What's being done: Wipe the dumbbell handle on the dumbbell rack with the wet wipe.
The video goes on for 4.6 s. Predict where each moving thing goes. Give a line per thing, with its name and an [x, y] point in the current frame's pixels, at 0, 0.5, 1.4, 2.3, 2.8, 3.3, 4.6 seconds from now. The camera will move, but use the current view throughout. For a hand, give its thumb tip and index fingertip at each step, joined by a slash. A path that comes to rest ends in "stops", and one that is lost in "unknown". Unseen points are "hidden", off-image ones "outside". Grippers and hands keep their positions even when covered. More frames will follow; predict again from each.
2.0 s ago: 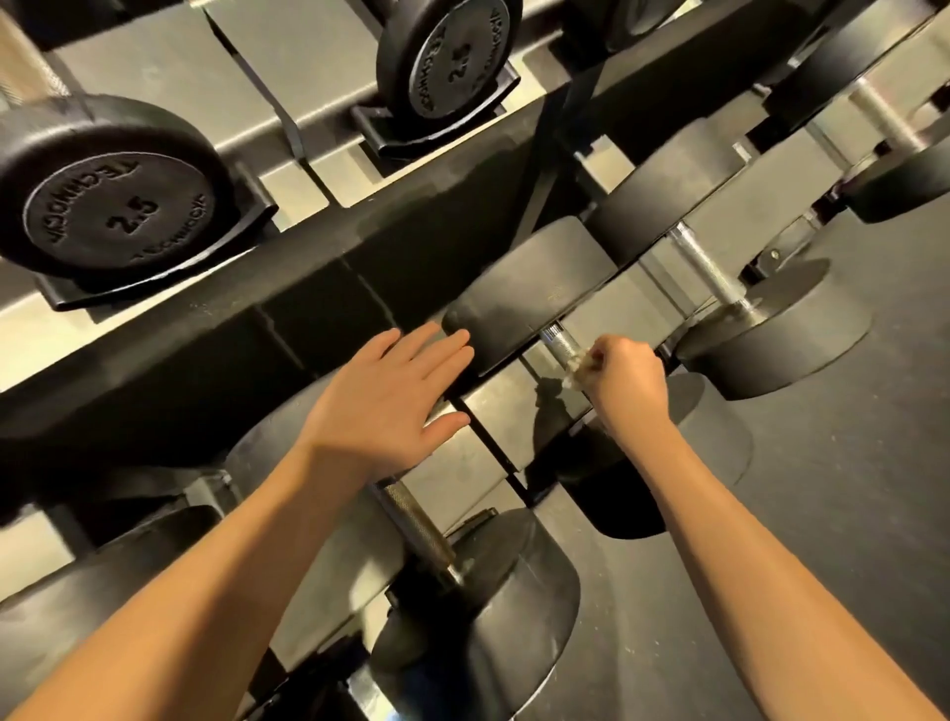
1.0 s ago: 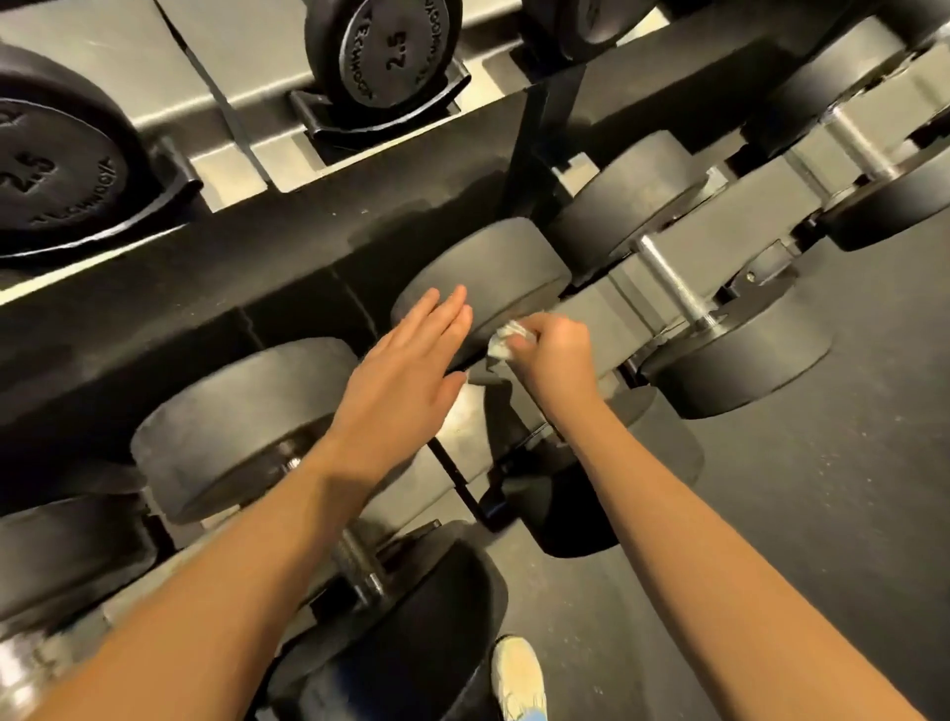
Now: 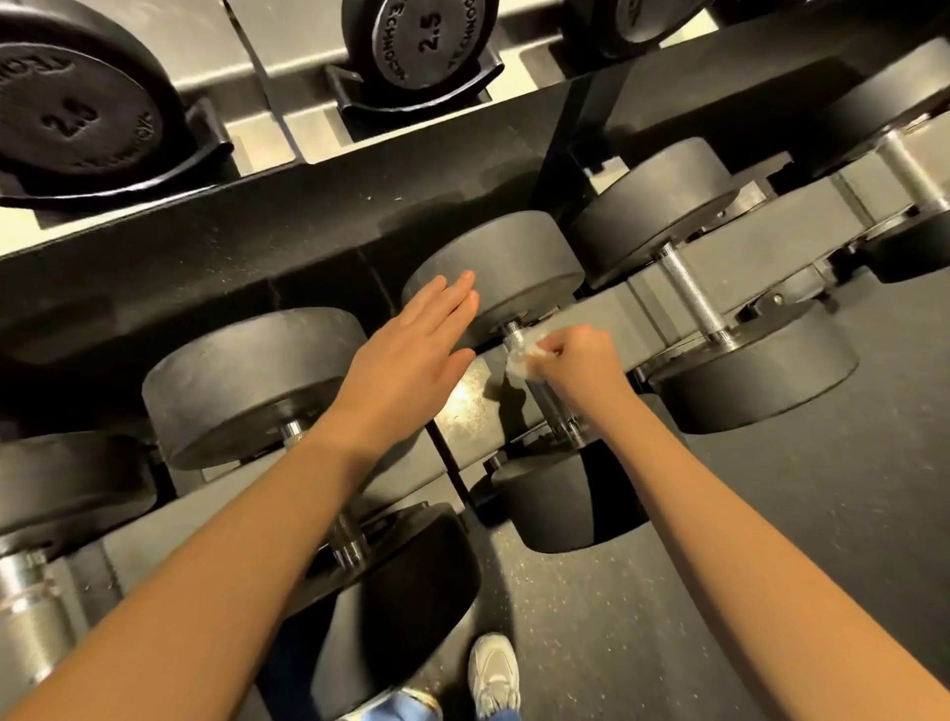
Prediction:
crumpled white wet wipe: [524, 361] [529, 372] [531, 393] [546, 388] [543, 390] [518, 345] [464, 80]
left hand: [469, 345]/[473, 279] [465, 344]/[474, 281] [462, 345]/[475, 286] [464, 342]/[472, 280] [465, 345]/[471, 283] [462, 346]/[471, 284] [307, 74]/outside
right hand: [535, 358]/[543, 368] [540, 370]/[545, 374] [539, 381]/[544, 372] [558, 376]/[558, 376] [545, 376]/[556, 381] [529, 338]/[528, 333] [489, 69]/[473, 51]

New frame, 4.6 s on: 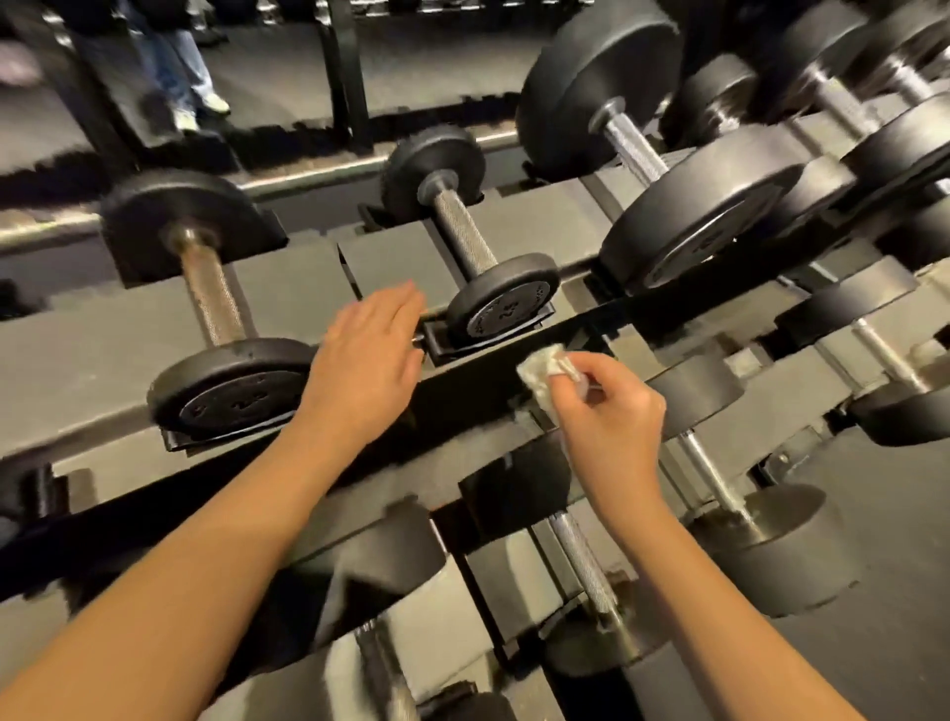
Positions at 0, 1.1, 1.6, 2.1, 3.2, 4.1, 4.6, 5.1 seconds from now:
crumpled white wet wipe: [545, 372] [476, 255] [470, 235] [468, 231] [464, 230] [436, 206] [443, 219] [478, 273]
left hand: [418, 347]/[417, 286] [425, 315]/[393, 233] stops
right hand: [565, 368]/[552, 352] [475, 253]/[482, 249] [471, 225]/[473, 231] [470, 220]/[468, 192] [464, 211]/[460, 200] [434, 181]/[435, 178] [449, 202]/[451, 207] [475, 248]/[478, 259]

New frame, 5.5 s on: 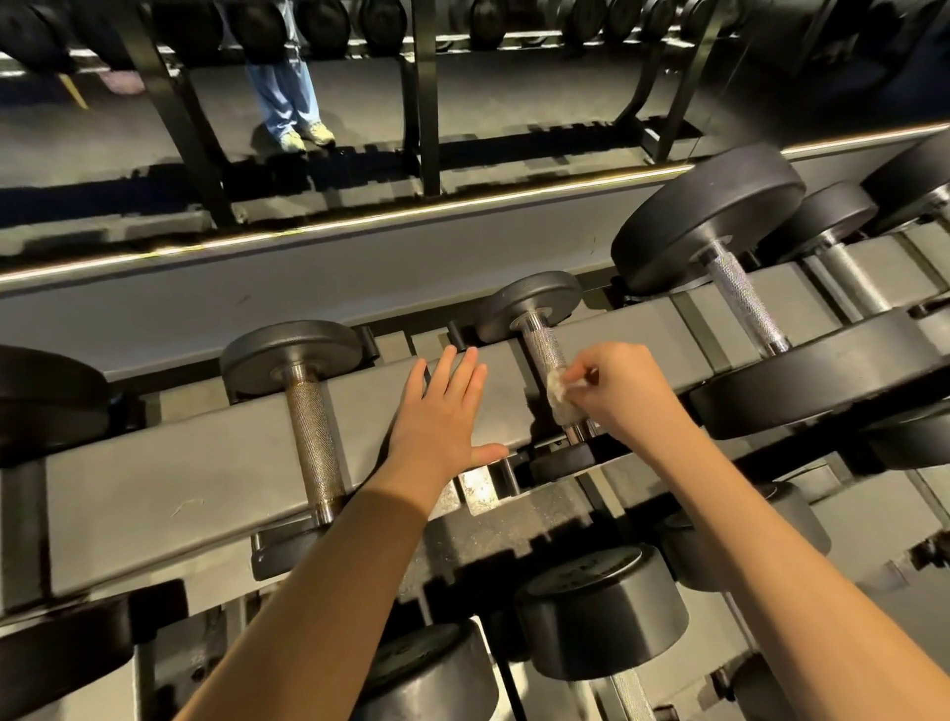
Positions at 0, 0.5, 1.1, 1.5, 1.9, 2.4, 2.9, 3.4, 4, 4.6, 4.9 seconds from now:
crumpled white wet wipe: [561, 395] [550, 392] [551, 353] [565, 370] [640, 366] [749, 300] [723, 275] [736, 292] [740, 284] [741, 298] [720, 258]
left hand: [509, 440]/[482, 352] [509, 441]/[482, 353] [509, 441]/[482, 354] [509, 443]/[482, 355] [531, 374]/[517, 366] [650, 377]/[608, 368] [665, 381]/[616, 367] [675, 375]/[627, 350] [675, 373]/[627, 352] [676, 369]/[630, 352] [667, 371]/[629, 356]
right hand: [567, 384]/[563, 379] [551, 374]/[551, 370] [563, 338]/[553, 338] [579, 362]/[571, 355] [667, 355]/[652, 354] [774, 292]/[759, 287] [748, 267]/[728, 270] [755, 274]/[740, 276] [761, 267]/[749, 271] [759, 280]/[746, 279] [738, 242]/[730, 242]

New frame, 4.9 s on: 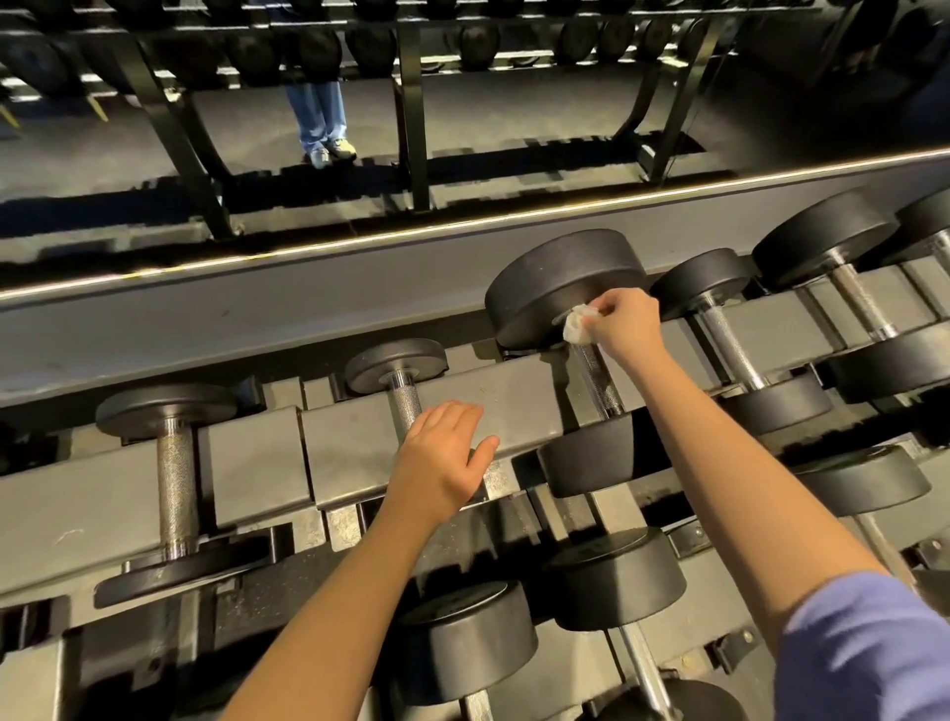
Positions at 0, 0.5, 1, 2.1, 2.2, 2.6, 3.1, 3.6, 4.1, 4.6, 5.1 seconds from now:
crumpled white wet wipe: [579, 324] [587, 350] [569, 326] [572, 327] [574, 326] [587, 338] [586, 332] [578, 336] [592, 364] [603, 394] [637, 376]
left hand: [491, 436]/[478, 415] [492, 436]/[480, 410] [489, 433]/[479, 413] [483, 432]/[474, 419] [484, 434]/[475, 420] [485, 432]/[478, 418] [486, 431]/[477, 417] [485, 431]/[477, 417] [483, 429]/[476, 419] [493, 432]/[485, 411] [504, 472]/[507, 459]
right hand: [591, 311]/[589, 309] [599, 350]/[600, 347] [580, 315]/[588, 311] [585, 312]/[587, 316] [588, 314]/[591, 317] [604, 325]/[598, 329] [605, 327]/[594, 326] [582, 327]/[589, 328] [589, 355]/[602, 348] [618, 385]/[617, 376] [653, 376]/[659, 380]

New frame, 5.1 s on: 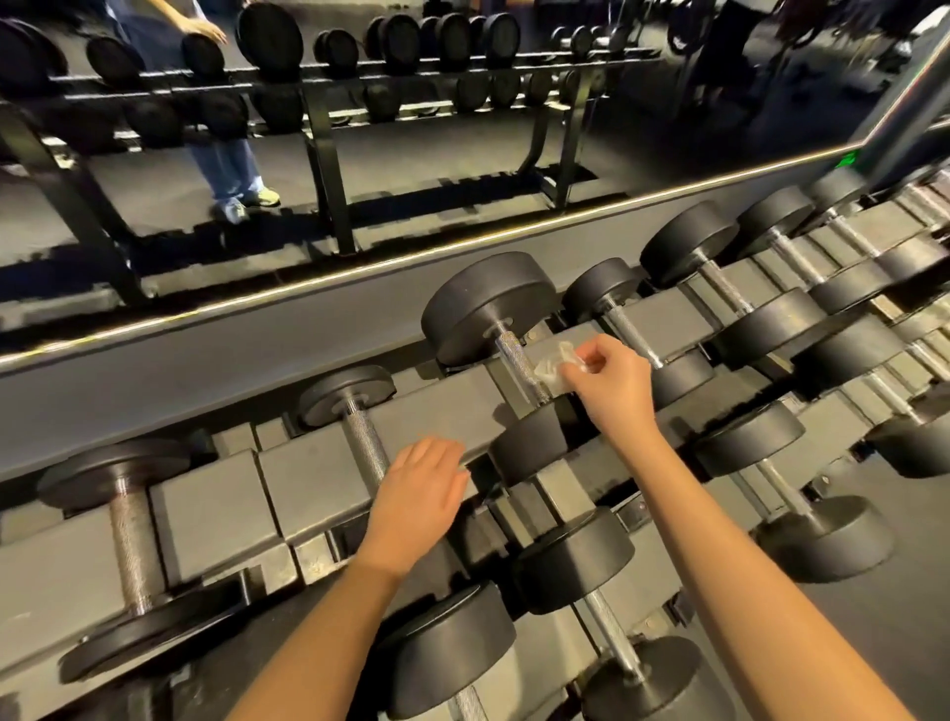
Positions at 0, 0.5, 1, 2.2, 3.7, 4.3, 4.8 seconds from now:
crumpled white wet wipe: [557, 367] [627, 512] [630, 633] [605, 617] [599, 599] [609, 614] [598, 598]
left hand: [460, 470]/[460, 460] [541, 604]/[535, 584] [560, 626]/[570, 568] [569, 618]/[568, 562] [600, 582]/[593, 534] stops
right hand: [569, 366]/[573, 368] [633, 505]/[644, 511] [637, 629]/[643, 633] [616, 609]/[612, 612] [607, 591]/[600, 586] [616, 610]/[613, 615] [599, 592]/[602, 597]

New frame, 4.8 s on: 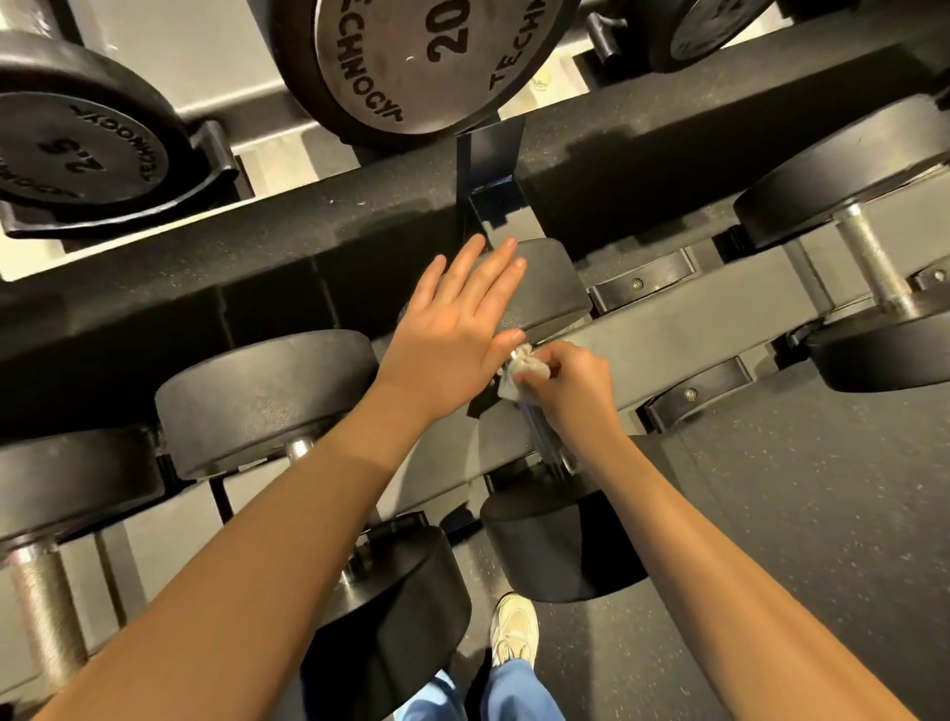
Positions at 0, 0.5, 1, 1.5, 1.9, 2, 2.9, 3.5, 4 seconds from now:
crumpled white wet wipe: [521, 373] [520, 368] [522, 380] [533, 407] [542, 433] [547, 434] [776, 99] outside outside
left hand: [515, 325]/[509, 259] [516, 323]/[509, 258] [515, 324]/[509, 258] [515, 326]/[508, 261] [518, 327]/[512, 258] [520, 324]/[517, 255] [631, 97]/[675, 6] outside outside
right hand: [525, 366]/[528, 371] [520, 357]/[526, 359] [528, 376]/[532, 379] [540, 400]/[549, 403] [555, 420]/[558, 418] [566, 425]/[563, 422] [784, 88]/[807, 67] outside outside

